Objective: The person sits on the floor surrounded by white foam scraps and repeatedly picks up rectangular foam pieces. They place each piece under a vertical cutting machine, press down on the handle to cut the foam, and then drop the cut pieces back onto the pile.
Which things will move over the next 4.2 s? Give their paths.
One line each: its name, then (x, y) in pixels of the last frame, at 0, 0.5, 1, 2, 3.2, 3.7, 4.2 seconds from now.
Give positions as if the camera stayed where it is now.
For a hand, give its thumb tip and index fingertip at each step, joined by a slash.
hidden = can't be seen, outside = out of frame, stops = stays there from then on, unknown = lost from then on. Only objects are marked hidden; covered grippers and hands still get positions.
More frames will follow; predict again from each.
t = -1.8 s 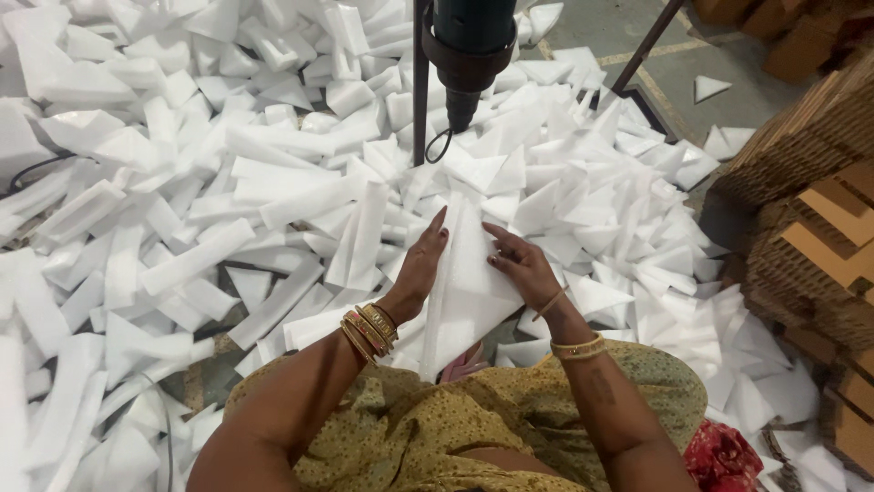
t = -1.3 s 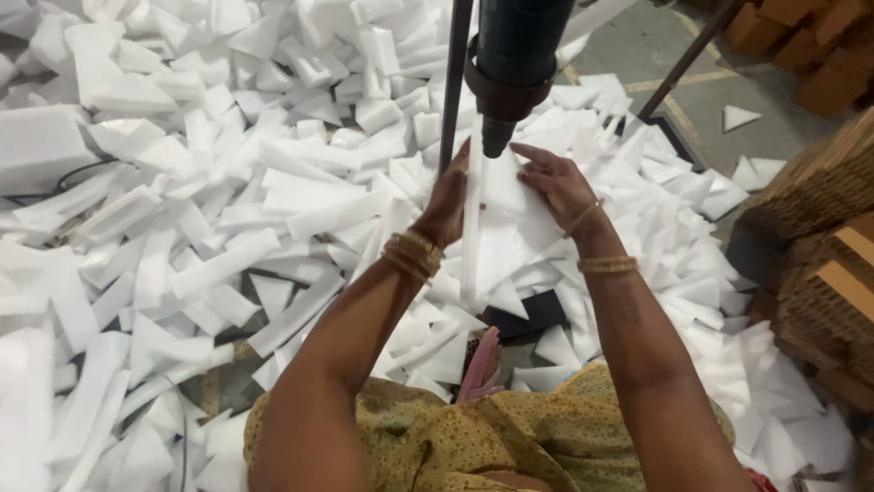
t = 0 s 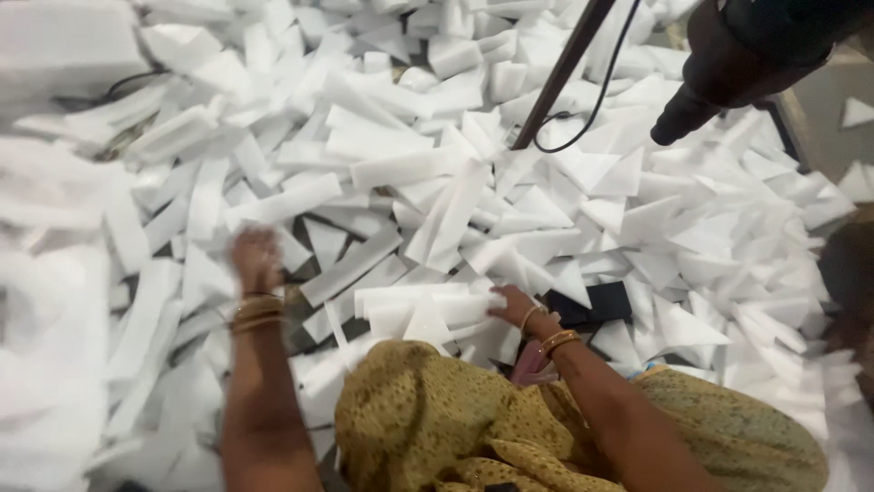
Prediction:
white foam strip: (455, 219) (455, 217) (509, 217) (510, 242) (594, 288) (596, 301) (606, 307)
white foam triangle: hidden hidden hidden (500, 257) (624, 259) (632, 270) (629, 267)
left hand: (255, 226)/(264, 224) (442, 252)/(430, 235) (472, 266)/(475, 218) (496, 247)/(487, 200) (600, 275)/(584, 241) (602, 266)/(590, 246) (608, 264)/(609, 228)
right hand: (489, 313)/(492, 288) (499, 357)/(497, 325) (598, 288)/(610, 277) (504, 264)/(510, 243) (637, 291)/(656, 270) (641, 287)/(652, 248) (635, 283)/(644, 243)

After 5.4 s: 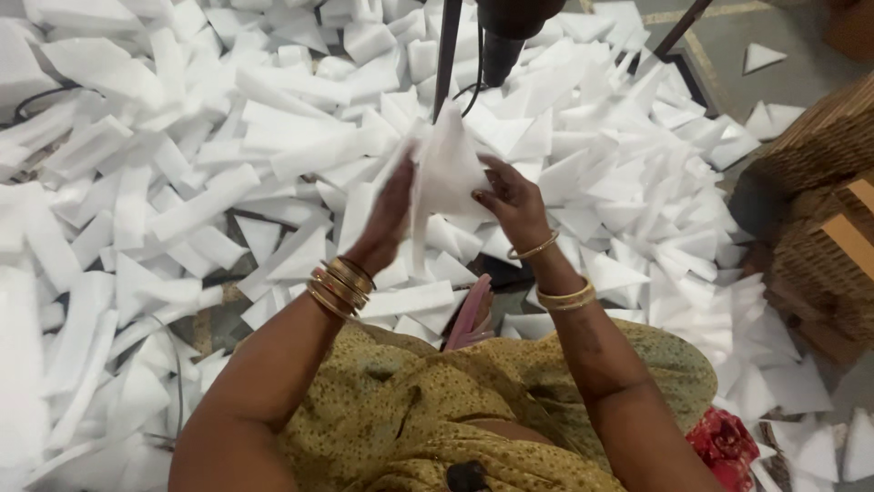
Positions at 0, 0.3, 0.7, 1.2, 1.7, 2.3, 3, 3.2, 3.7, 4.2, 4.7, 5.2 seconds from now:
white foam strip: (421, 198) (387, 208) (370, 210) (365, 224) (461, 247) (469, 254) (479, 180) (482, 184) (451, 238) (392, 232) (399, 217) (448, 132)
white foam triangle: (453, 171) (423, 227) (406, 225) (397, 246) (479, 290) (489, 291) (508, 218) (510, 218) (478, 267) (430, 263) (447, 233) (488, 152)
white foam triangle: hidden hidden (477, 228) (483, 226) (497, 223) (504, 233) (515, 150) (519, 147) (484, 206) (427, 178) (420, 153) (457, 75)
left hand: (411, 197)/(412, 148) (374, 157)/(367, 147) (363, 165)/(353, 141) (376, 177)/(366, 160) (468, 204)/(463, 174) (480, 217)/(480, 184) (476, 124)/(485, 103) (478, 119)/(486, 99) (454, 191)/(453, 160) (383, 182)/(372, 154) (375, 167)/(375, 143) (419, 86)/(434, 86)
right hand: (476, 200)/(481, 165) (449, 227)/(449, 204) (442, 259)/(460, 238) (486, 230)/(497, 225) (495, 265)/(497, 228) (512, 236)/(521, 198) (518, 137)/(519, 103) (522, 139)/(521, 103) (489, 200)/(489, 163) (510, 178)/(504, 150) (472, 215)/(467, 210) (518, 127)/(523, 135)

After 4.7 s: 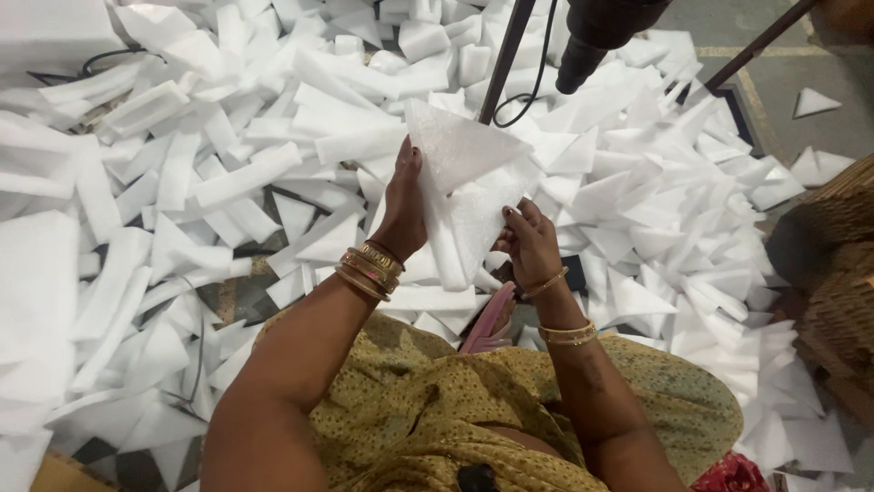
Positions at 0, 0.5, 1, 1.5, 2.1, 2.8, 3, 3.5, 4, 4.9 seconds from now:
white foam strip: (434, 205) (489, 128) (490, 151) (425, 185) (45, 110) hidden hidden hidden hidden hidden
white foam triangle: (481, 225) (528, 151) (525, 174) (457, 215) hidden hidden hidden hidden hidden hidden
white foam triangle: (462, 145) (505, 72) (514, 83) (461, 148) hidden hidden hidden hidden hidden hidden
white foam strip: (382, 223) (382, 223) (382, 223) (382, 223) (382, 223) (389, 207) (369, 210) (373, 178) (406, 191) (468, 235)
white foam triangle: hidden hidden hidden hidden hidden hidden hidden hidden (454, 270) (500, 214)
white foam strip: hidden hidden hidden hidden (437, 229) (437, 229) (437, 229) (457, 211) (459, 222) (459, 222)
left hand: (418, 153)/(419, 131) (466, 80)/(480, 82) (477, 93)/(500, 87) (394, 148)/(417, 142) (7, 154)/(61, 137) (377, 243)/(357, 219) (368, 240)/(355, 215) (374, 192)/(379, 150) (406, 161)/(412, 155) (470, 201)/(466, 175)
right hand: (507, 210)/(502, 206) (562, 128)/(566, 137) (562, 153)/(570, 143) (473, 198)/(475, 197) (462, 250)/(468, 246) (434, 321)/(433, 292) (441, 317)/(432, 286) (485, 260)/(485, 254) (470, 266)/(476, 259) (497, 250)/(511, 217)

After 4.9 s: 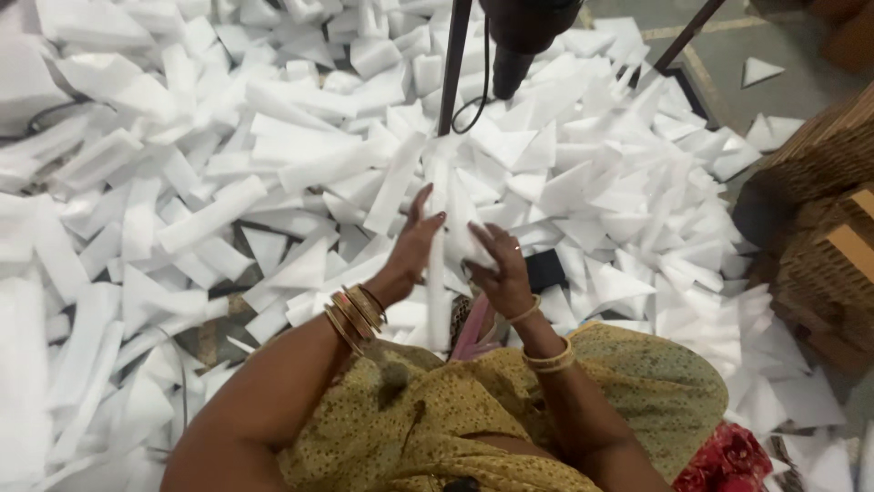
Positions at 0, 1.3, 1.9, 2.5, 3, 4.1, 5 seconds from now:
white foam strip: (438, 249) (468, 220) (465, 229) (367, 204) (348, 198) (449, 251) (456, 217)
white foam triangle: (467, 225) (494, 184) (493, 188) (395, 233) (387, 228) (471, 285) (480, 255)
white foam triangle: hidden hidden hidden hidden hidden (498, 226) (501, 188)
left hand: (434, 217)/(428, 189) (461, 171)/(464, 148) (461, 189)/(459, 155) (357, 194)/(363, 167) (349, 167)/(332, 146) (465, 219)/(466, 183) (460, 173)/(469, 146)
right hand: (469, 262)/(478, 227) (498, 192)/(504, 159) (496, 197)/(499, 159) (417, 229)/(413, 218) (408, 275)/(416, 250) (515, 244)/(514, 202) (516, 202)/(512, 161)

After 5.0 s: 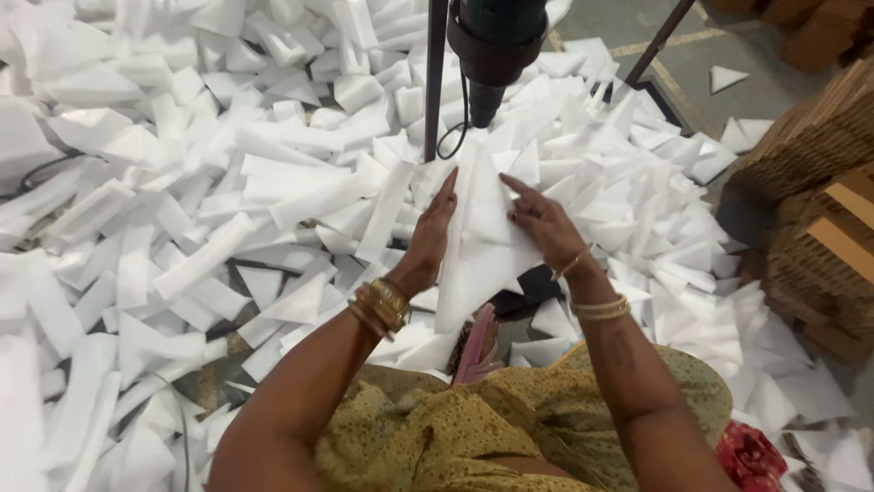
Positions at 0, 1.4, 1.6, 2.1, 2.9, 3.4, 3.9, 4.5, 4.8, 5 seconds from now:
white foam strip: (455, 239) (413, 277) (412, 268) (434, 243) (396, 282) hidden hidden hidden hidden hidden
white foam triangle: (481, 273) (444, 297) (444, 294) (462, 283) (432, 301) hidden hidden hidden hidden hidden
white foam triangle: (494, 205) (447, 228) (451, 224) (479, 209) (440, 233) hidden hidden hidden hidden hidden
white foam triangle: hidden hidden hidden hidden hidden hidden (426, 311) (444, 311) (453, 308) (471, 318)
left hand: (454, 195)/(459, 168) (413, 225)/(414, 195) (423, 230)/(410, 196) (441, 255)/(442, 209) (409, 297)/(400, 220) outside (275, 316)/(250, 304) (335, 319)/(317, 307) (353, 266)/(330, 248) (360, 266)/(338, 251)
right hand: (511, 217)/(503, 178) (468, 239)/(458, 202) (475, 234)/(467, 198) (502, 222)/(496, 191) (456, 244)/(448, 209) (435, 289)/(436, 278) (436, 347)/(430, 331) (444, 316)/(447, 307) (457, 314)/(454, 302) (475, 326)/(470, 311)

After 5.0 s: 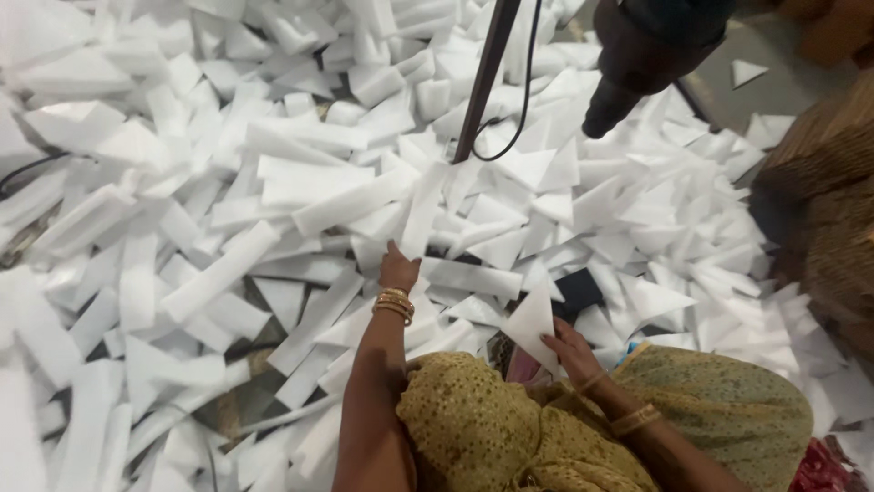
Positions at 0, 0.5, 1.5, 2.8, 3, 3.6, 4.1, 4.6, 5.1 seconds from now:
white foam strip: (471, 277) (471, 277) (551, 301) (579, 321) (578, 320) (604, 247) (581, 270) (497, 235) (439, 226)
white foam triangle: (534, 325) (546, 325) (592, 242) (601, 273) (601, 273) (616, 201) (599, 217) (526, 214) (470, 244)
left hand: (418, 259)/(395, 241) (461, 236)/(441, 226) (556, 300)/(567, 231) (586, 271)/(589, 221) (585, 271)/(588, 220) (597, 181)/(599, 150) (579, 200)/(579, 170) (496, 195)/(483, 191) (436, 187)/(400, 156)
right hand: (542, 335)/(535, 318) (559, 341)/(560, 322) (611, 265)/(616, 226) (626, 282)/(623, 241) (625, 282)/(621, 241) (641, 204)/(635, 165) (627, 219)/(618, 182) (567, 243)/(575, 215) (483, 269)/(486, 253)

